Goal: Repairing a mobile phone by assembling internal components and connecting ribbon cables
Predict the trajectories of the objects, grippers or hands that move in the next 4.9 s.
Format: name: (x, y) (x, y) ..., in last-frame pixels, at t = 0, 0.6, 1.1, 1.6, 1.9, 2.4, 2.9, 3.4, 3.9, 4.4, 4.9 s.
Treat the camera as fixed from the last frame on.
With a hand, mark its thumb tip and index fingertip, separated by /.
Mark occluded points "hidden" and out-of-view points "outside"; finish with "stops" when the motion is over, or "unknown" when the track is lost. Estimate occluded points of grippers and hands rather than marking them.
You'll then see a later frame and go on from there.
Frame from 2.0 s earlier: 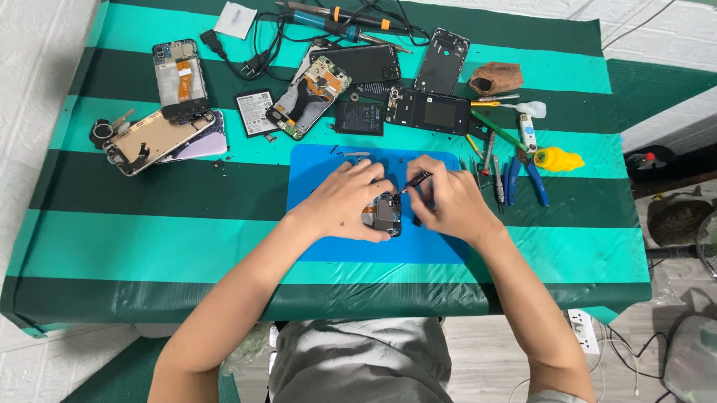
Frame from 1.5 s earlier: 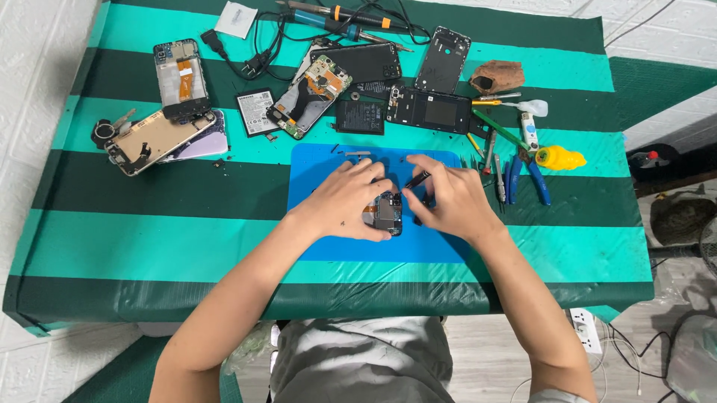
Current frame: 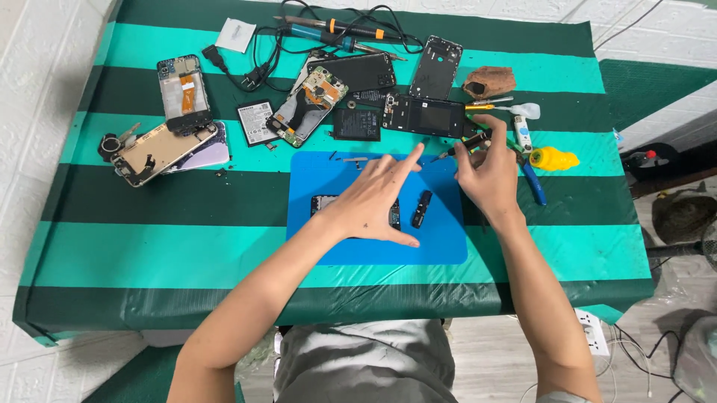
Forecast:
opened phone chassis with orange ribbon cable: (350, 216) (350, 216) (350, 216) (350, 216) (352, 221) (359, 222) (364, 217) (371, 190) stops
black precision screwdriver: (464, 147) (465, 148) (473, 145) (486, 139) (449, 162) (460, 160) (459, 168) (440, 187) (426, 192) (428, 189) (429, 185)
phone motherboard with metal shields: (393, 214) (393, 214) (393, 214) (393, 214) (393, 214) (393, 214) (387, 214) (394, 188) stops
left hand: (416, 249)/(421, 144) (420, 248)/(428, 142) (421, 246)/(429, 140) (415, 232)/(421, 130) (368, 215)/(381, 192) (375, 244)/(381, 198) (376, 245)/(383, 197) (376, 217)/(392, 169) (378, 214)/(396, 164) (378, 213)/(402, 163) (380, 214)/(401, 163)
right hand: (459, 145)/(473, 118) (458, 147)/(472, 121) (467, 144)/(487, 116) (478, 142)/(504, 110) (440, 165)/(455, 132) (450, 167)/(458, 135) (450, 173)/(452, 140) (435, 194)/(418, 173) (418, 193)/(413, 183) (415, 192)/(411, 186) (416, 188)/(414, 181)

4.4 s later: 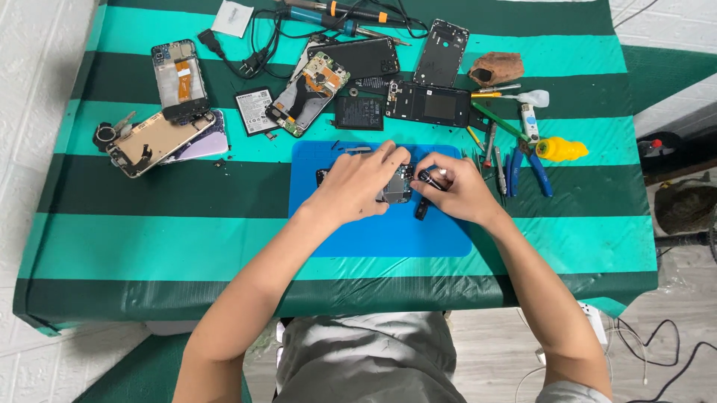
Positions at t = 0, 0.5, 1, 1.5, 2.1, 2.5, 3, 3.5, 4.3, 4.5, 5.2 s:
black precision screwdriver: (431, 180) (433, 176) (433, 175) (430, 174) (444, 166) (443, 166) (442, 169) (441, 170) (441, 171) (440, 171) (435, 179)
left hand: (380, 205)/(405, 154) (382, 206)/(405, 154) (382, 205)/(407, 155) (373, 208)/(399, 164) (367, 206)/(390, 150) (374, 200)/(396, 151) (376, 193)/(388, 167) (375, 191)/(394, 164) (385, 196)/(381, 189) (386, 189)/(380, 188) (379, 185)/(374, 186)
right hand: (418, 184)/(414, 177) (419, 179)/(417, 172) (417, 180)/(416, 175) (418, 180)/(413, 176) (439, 170)/(427, 165) (435, 168)/(427, 165) (431, 171)/(426, 167) (430, 173)/(424, 169) (429, 174)/(423, 169) (429, 173)/(422, 168) (421, 184)/(417, 183)

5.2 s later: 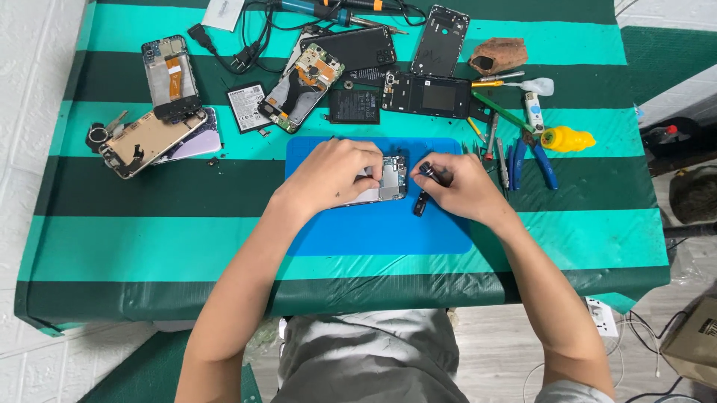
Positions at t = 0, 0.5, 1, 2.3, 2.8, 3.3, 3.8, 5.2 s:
black precision screwdriver: (434, 174) (435, 172) (437, 177) (399, 194) stops
left hand: (375, 181)/(369, 183) (370, 204)/(372, 180) (369, 207)/(372, 179) (369, 211)/(379, 166) (370, 211)/(380, 166) (369, 210)/(386, 156) (368, 211)/(384, 152) (367, 208)/(393, 147)
right hand: (419, 180)/(415, 178) (425, 178)/(421, 168) (422, 183)/(417, 175) (399, 198)/(378, 186) (401, 198)/(381, 187) (399, 199)/(379, 184) (396, 203)/(388, 187) (402, 204)/(388, 193)

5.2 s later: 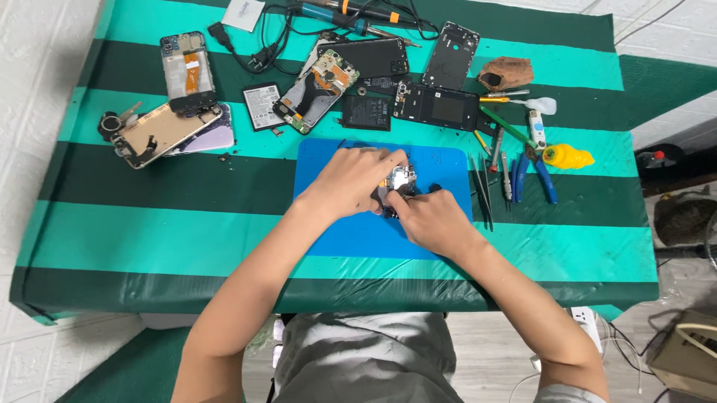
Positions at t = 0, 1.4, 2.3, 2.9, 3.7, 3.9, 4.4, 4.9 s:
black precision screwdriver: (408, 197) (406, 201) (407, 199) (407, 198) (455, 174) (463, 167) (469, 165) (475, 165)
phone motherboard with metal shields: (401, 177) (402, 178) (403, 177) (402, 173) (410, 158) (414, 154) (416, 149) (419, 150)
left hand: (375, 211)/(405, 153) (373, 209)/(409, 153) (396, 182)/(404, 170) (395, 178)/(406, 166) (408, 162)/(408, 140) (415, 160)/(409, 134) (434, 161)/(418, 150) (433, 162)/(419, 154)
right hand: (408, 209)/(395, 198) (408, 204)/(378, 196) (410, 200)/(397, 199) (410, 200)/(400, 200) (428, 175)/(430, 162) (431, 171)/(430, 162) (433, 167)/(432, 156) (439, 164)/(436, 150)

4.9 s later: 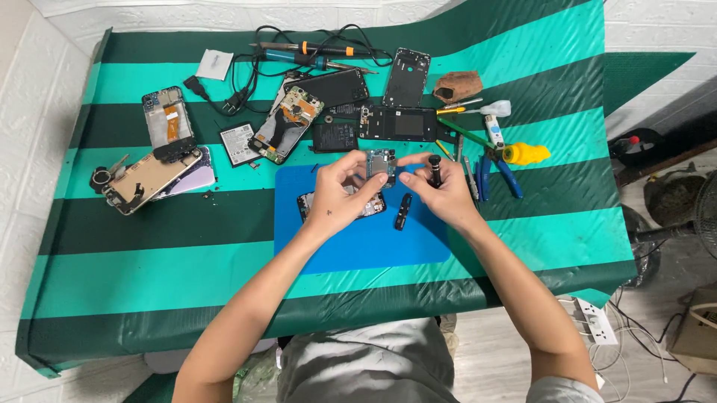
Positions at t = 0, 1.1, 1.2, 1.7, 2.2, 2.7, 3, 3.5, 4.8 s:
black precision screwdriver: (435, 172) (432, 171) (427, 175) (427, 194) (414, 203) stops
left hand: (391, 174)/(378, 169) (369, 174)/(380, 176) (367, 173)/(377, 174) (372, 176)/(377, 178) (382, 184)/(381, 190) (375, 187)/(369, 143) (389, 179)/(386, 178) (386, 181)/(389, 172) (390, 184)/(384, 177)
right hand: (403, 176)/(399, 163) (415, 167)/(409, 166) (421, 172)/(416, 161) (430, 182)/(421, 173) (402, 181)/(393, 165) (407, 173)/(404, 157) (401, 178)/(400, 158) (405, 178)/(406, 153) (399, 187)/(397, 157)

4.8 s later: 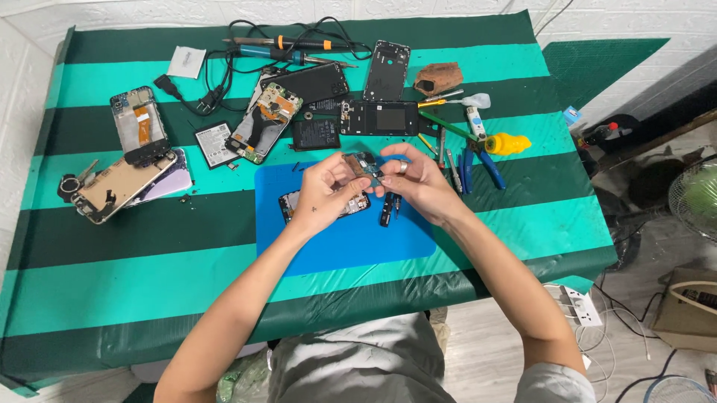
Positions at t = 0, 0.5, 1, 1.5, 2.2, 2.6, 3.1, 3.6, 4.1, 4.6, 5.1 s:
phone motherboard with metal shields: (363, 168) (351, 152) (338, 143) (338, 145) (357, 154) (362, 161) (363, 163) (362, 163) (360, 163) (358, 154) (337, 141)
left hand: (372, 180)/(366, 174) (363, 168)/(357, 160) (356, 155)/(341, 160) (351, 156)/(340, 163) (363, 170)/(358, 159) (370, 174)/(358, 172) (371, 174)/(359, 176) (368, 174)/(359, 177) (368, 173)/(357, 176) (364, 167)/(360, 158) (352, 154)/(341, 154)
right hand: (383, 183)/(379, 152) (392, 168)/(391, 141) (375, 166)/(369, 162) (381, 166)/(375, 164) (377, 171)/(381, 137) (380, 173)/(384, 137) (377, 176)/(378, 137) (377, 177)/(383, 138) (377, 175)/(386, 134) (380, 161)/(394, 117) (380, 164)/(370, 155)

